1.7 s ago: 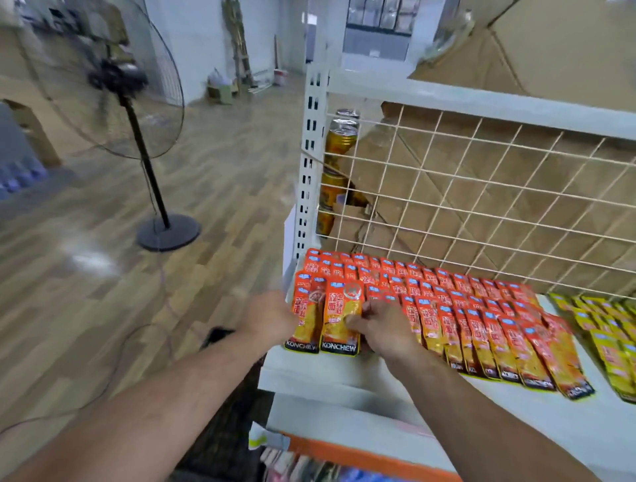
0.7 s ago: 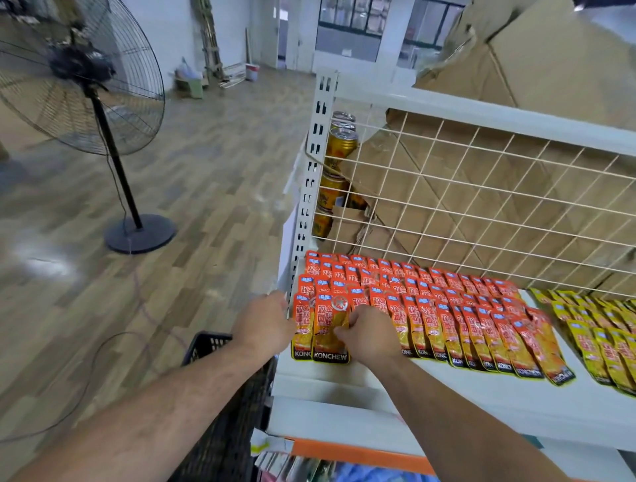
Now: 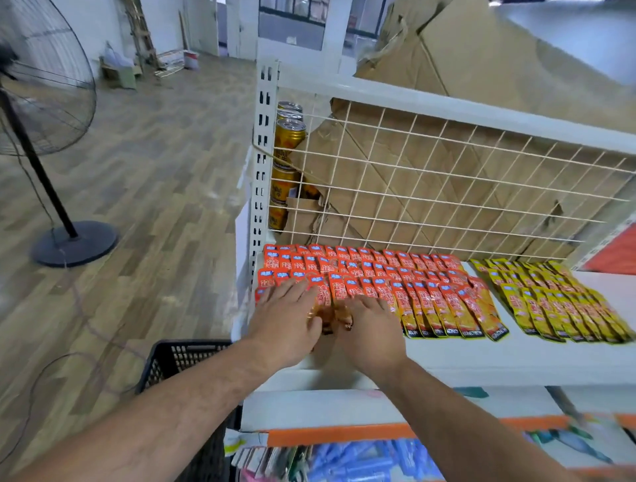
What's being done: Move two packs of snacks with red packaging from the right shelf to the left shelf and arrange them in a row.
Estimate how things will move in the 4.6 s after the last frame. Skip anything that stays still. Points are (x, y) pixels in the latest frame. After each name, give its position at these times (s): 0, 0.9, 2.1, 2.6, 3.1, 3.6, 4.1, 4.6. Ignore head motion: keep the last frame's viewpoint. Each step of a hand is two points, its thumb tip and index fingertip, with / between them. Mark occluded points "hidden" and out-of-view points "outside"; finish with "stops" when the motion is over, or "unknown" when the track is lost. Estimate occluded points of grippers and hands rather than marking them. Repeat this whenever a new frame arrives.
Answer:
left hand: (322, 315)/(320, 285) outside/(618, 380) outside outside outside outside outside outside
right hand: (338, 320)/(345, 301) outside outside outside outside outside outside outside

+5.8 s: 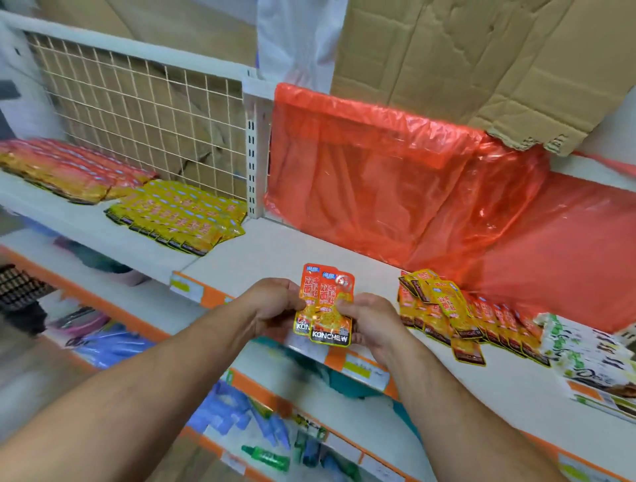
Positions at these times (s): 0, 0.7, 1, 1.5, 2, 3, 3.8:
red snack pack: (309, 300) (68, 256) (34, 232) outside outside outside outside
red snack pack: (333, 308) (114, 260) (78, 239) (32, 192) (10, 179) (26, 162) (33, 167)
left hand: (303, 309)/(307, 303) (56, 264)/(49, 259) (27, 239)/(23, 233) outside outside outside outside
right hand: (337, 304)/(341, 306) (93, 255)/(100, 258) (63, 231)/(68, 236) (20, 179)/(19, 181) outside (3, 148)/(7, 145) (2, 149)/(3, 146)

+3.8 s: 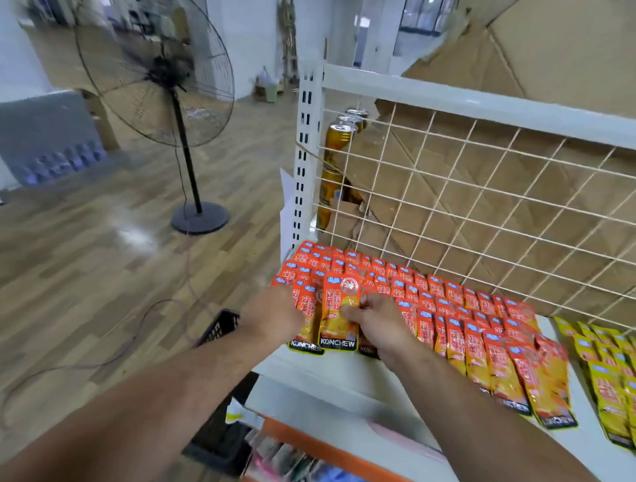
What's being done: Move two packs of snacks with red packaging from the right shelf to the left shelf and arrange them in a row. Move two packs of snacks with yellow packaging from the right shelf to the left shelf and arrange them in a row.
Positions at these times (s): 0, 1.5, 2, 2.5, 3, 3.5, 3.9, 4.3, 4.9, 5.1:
red snack pack: (340, 312) (322, 318) stops
left hand: (296, 307)/(291, 304) (367, 351)/(372, 309) outside/(598, 466) outside outside outside outside outside outside outside
right hand: (341, 310)/(355, 311) (382, 371)/(407, 336) outside outside outside outside outside outside outside outside

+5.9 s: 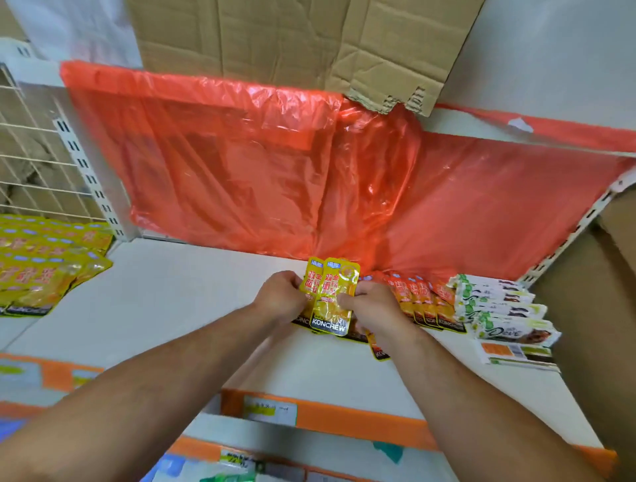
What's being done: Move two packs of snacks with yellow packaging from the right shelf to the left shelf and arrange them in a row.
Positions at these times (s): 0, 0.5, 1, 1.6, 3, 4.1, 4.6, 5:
yellow snack pack: (313, 288) (173, 317) outside outside outside stops
yellow snack pack: (335, 296) (208, 313) outside outside outside outside outside outside
left hand: (295, 302)/(300, 297) (156, 338)/(157, 330) outside outside outside outside outside outside/(38, 309)
right hand: (335, 299)/(348, 302) (209, 317)/(207, 319) outside outside outside outside outside (15, 378)/(78, 330)

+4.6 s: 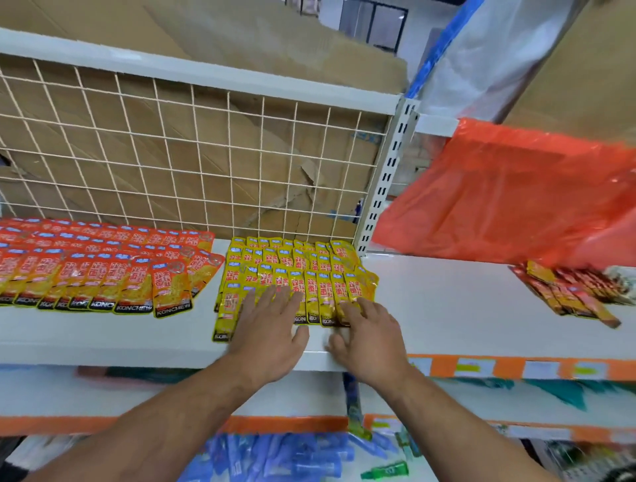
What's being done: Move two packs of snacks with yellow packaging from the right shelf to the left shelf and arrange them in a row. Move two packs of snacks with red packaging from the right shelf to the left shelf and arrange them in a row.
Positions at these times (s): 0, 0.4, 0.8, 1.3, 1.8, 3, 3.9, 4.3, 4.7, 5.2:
red snack pack: hidden hidden hidden (570, 293) (570, 293) (588, 305) (561, 326) (488, 366) (367, 419) (180, 398)
red snack pack: (596, 307) (596, 307) (596, 307) (596, 307) (595, 300) (601, 312) (581, 324) (514, 356) (402, 400) (221, 363)
left hand: (304, 322)/(299, 289) (467, 351)/(442, 312) (575, 362)/(539, 323) (594, 325)/(576, 301) (594, 307)/(576, 297) (578, 312)/(584, 308) (549, 340)/(557, 334) (479, 378)/(486, 380) (366, 433)/(368, 433) (185, 415)/(180, 422)
right hand: (334, 342)/(343, 317) (484, 362)/(490, 323) (583, 373)/(587, 342) (612, 338)/(620, 320) (605, 309)/(602, 306) (605, 315)/(609, 314) (586, 329)/(602, 330) (526, 361)/(530, 359) (415, 396)/(425, 399) (233, 360)/(250, 360)

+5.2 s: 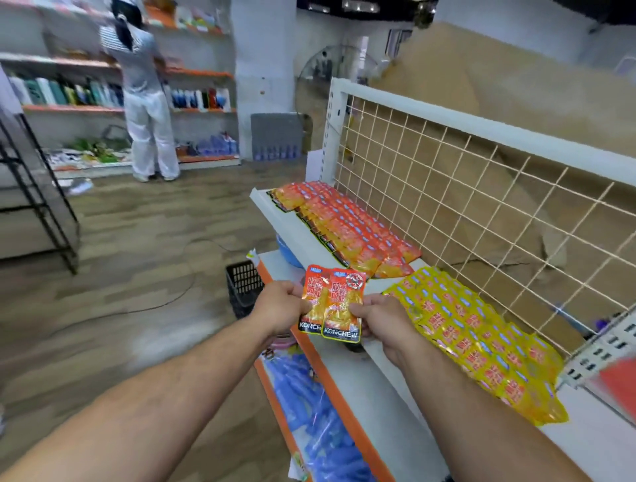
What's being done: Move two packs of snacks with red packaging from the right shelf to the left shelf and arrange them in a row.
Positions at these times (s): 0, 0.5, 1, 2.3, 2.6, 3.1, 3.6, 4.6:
red snack pack: (314, 299) (284, 244) (263, 205) (295, 199) (289, 196) (288, 195) (288, 195) hidden
red snack pack: (344, 305) (305, 240) (276, 202) (299, 193) (295, 196) (297, 201) stops
left hand: (309, 312)/(305, 310) (280, 252)/(278, 249) (262, 211)/(261, 207) (293, 201)/(292, 195) (296, 190)/(298, 185) (294, 182)/(300, 177) (301, 200)/(318, 191) (341, 340)/(375, 332)
right hand: (352, 312)/(358, 316) (313, 248)/(315, 250) (286, 216)/(292, 212) (309, 207)/(311, 204) (306, 211)/(305, 208) (306, 210)/(308, 216) (306, 220)/(327, 209) (344, 365)/(392, 380)

